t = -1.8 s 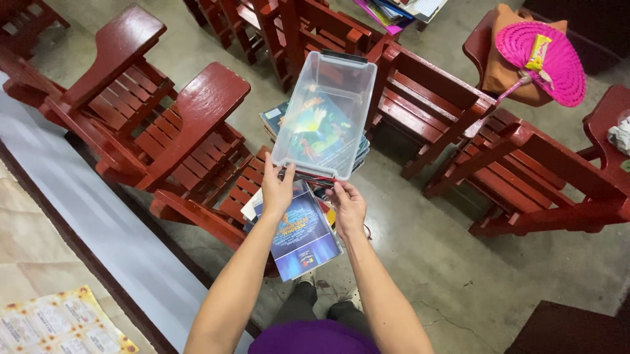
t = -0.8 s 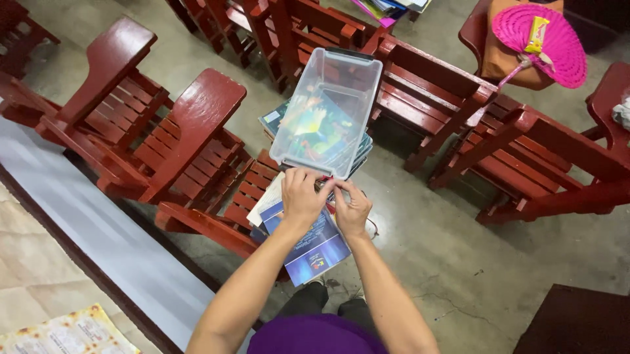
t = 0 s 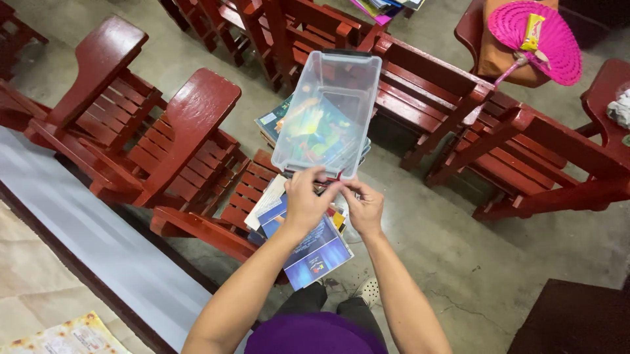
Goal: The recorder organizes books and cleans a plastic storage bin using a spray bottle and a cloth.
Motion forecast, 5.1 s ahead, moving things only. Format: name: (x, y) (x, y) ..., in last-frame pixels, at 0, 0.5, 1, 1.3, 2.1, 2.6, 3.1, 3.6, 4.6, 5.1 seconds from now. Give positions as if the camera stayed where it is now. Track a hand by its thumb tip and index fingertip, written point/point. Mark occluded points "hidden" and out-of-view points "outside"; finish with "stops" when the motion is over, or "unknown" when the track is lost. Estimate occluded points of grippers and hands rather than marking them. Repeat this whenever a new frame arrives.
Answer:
clear plastic storage bin with black latches: (328, 115) (335, 113) (335, 112) (339, 118) (342, 115) (341, 111) (351, 107) (339, 95) (332, 113) (329, 112)
red cord: (339, 179) (351, 162) (345, 156) (351, 158) (355, 151) (358, 152) (379, 125) (372, 122) (363, 153) (367, 154)
left hand: (339, 188)/(329, 177) (338, 166)/(342, 148) (340, 166)/(341, 159) (345, 171)/(346, 163) (349, 165)/(352, 157) (353, 162)/(354, 155) (371, 138)/(376, 130) (367, 134)/(374, 124) (359, 165)/(361, 156) (360, 164)/(360, 156)
right hand: (342, 188)/(342, 182) (351, 176)/(352, 172) (355, 169)/(365, 162) (356, 168)/(376, 164) (360, 167)/(360, 168) (362, 162)/(371, 170) (384, 137)/(390, 133) (382, 132)/(384, 128) (365, 165)/(371, 161) (367, 164)/(371, 158)

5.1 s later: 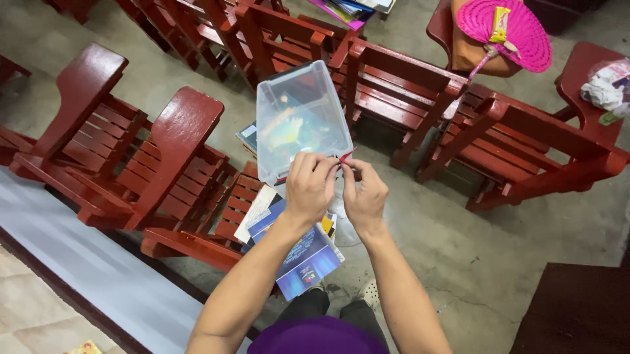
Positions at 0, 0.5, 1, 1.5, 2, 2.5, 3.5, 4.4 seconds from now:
clear plastic storage bin with black latches: (302, 121) (299, 130) (296, 134) (302, 135) (305, 127) (316, 129) (323, 129) (295, 135)
red cord: (344, 158) (341, 183) (327, 202) (331, 204) (332, 198) (331, 203) (338, 190) (324, 197)
left hand: (337, 169)/(337, 162) (330, 184)/(328, 177) (322, 217)/(326, 205) (318, 209)/(321, 201) (312, 204)/(317, 195) (317, 203)/(319, 196) (327, 195)/(329, 188) (316, 204)/(318, 199)
right hand: (345, 169)/(349, 162) (346, 191)/(346, 193) (332, 199)/(329, 198) (335, 199)/(332, 204) (344, 196)/(337, 195) (339, 196)/(340, 188) (346, 192)/(351, 185) (336, 193)/(337, 177)

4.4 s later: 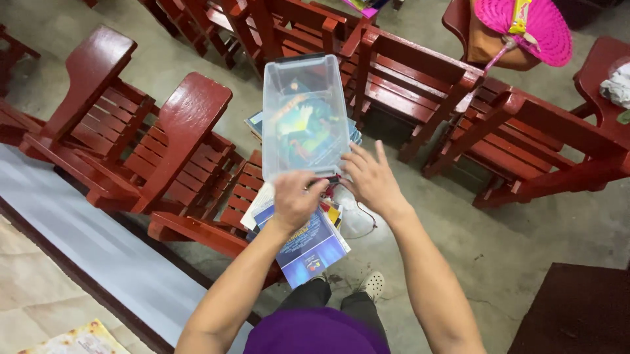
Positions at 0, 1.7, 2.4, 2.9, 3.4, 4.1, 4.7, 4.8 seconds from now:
clear plastic storage bin with black latches: (305, 118) (521, 227) (546, 227) outside outside outside outside outside
right hand: (344, 180)/(346, 163) (546, 239)/(544, 244) (603, 242)/(588, 227) outside outside outside outside outside

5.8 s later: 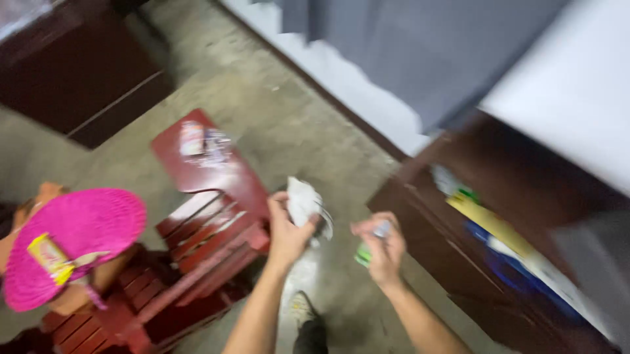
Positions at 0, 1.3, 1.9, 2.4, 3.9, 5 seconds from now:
clear plastic storage bin with black latches: (596, 275) outside outside outside outside outside
crumpled white cloth: (307, 205) outside outside outside outside outside
small spray bottle with pink and green label: (372, 243) outside outside outside outside outside
left hand: (314, 215)/(290, 194) outside outside outside outside outside
right hand: (366, 232)/(367, 230) outside outside outside outside outside

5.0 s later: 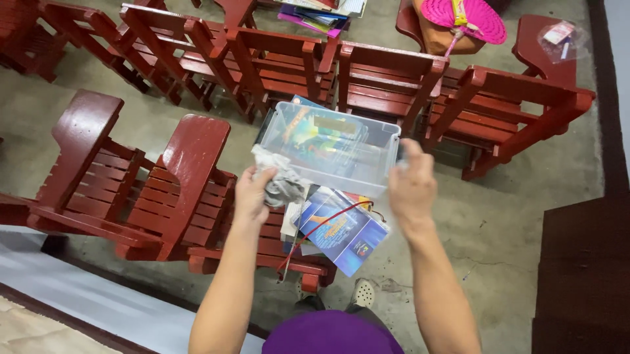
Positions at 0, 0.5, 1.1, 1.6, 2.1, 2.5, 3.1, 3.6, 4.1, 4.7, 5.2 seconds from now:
clear plastic storage bin with black latches: (330, 148) (330, 148) (330, 148) (330, 148) (330, 148) (330, 148) (366, 150) (534, 205) outside outside outside
crumpled white cloth: (280, 177) (330, 148) (240, 144) (241, 151) (275, 170) (262, 160) (333, 126) (591, 250) outside outside outside
small spray bottle with pink and green label: (402, 167) (407, 178) (426, 177) (406, 197) (328, 193) (339, 209) (339, 209) (339, 209) (339, 209) hidden hidden
left hand: (273, 168)/(267, 162) (314, 138)/(312, 130) (223, 145)/(219, 136) (223, 151)/(222, 142) (259, 168)/(257, 161) (245, 153)/(245, 147) (358, 153)/(341, 117) (558, 229)/(584, 212) outside outside outside
right hand: (396, 167)/(401, 140) (404, 179)/(414, 155) (418, 180)/(430, 155) (403, 194)/(406, 171) (328, 209)/(318, 194) (372, 167)/(410, 150) (406, 200)/(404, 194) (531, 301)/(564, 269) outside outside outside

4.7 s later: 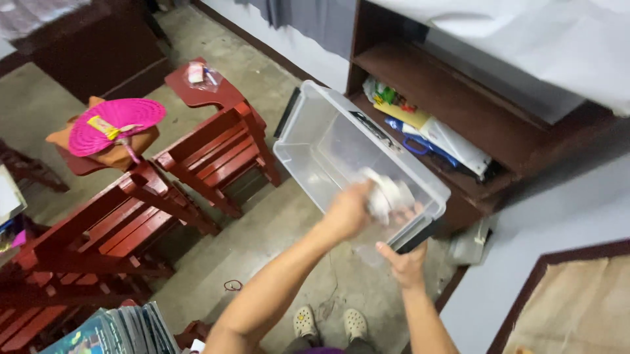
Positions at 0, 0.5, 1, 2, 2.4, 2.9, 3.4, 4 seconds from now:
clear plastic storage bin with black latches: (358, 167) (372, 170) (395, 171) (396, 188) (380, 207) (370, 201) (423, 168) (433, 179)
crumpled white cloth: (388, 196) (394, 215) (414, 225) (450, 211) (428, 187) (350, 157) (458, 213) (370, 159)
left hand: (361, 196)/(363, 172) (377, 221)/(376, 196) (400, 235)/(388, 211) (406, 213)/(423, 179) (388, 185)/(385, 158) (365, 167)/(354, 160) (444, 227)/(450, 203) (368, 169)/(368, 156)
right hand: (376, 250)/(414, 207) (384, 244)/(420, 208) (407, 246)/(448, 211) (414, 258)/(459, 216) (405, 254)/(443, 210) (407, 258)/(421, 219) (457, 228)/(467, 203) (468, 235)/(493, 201)

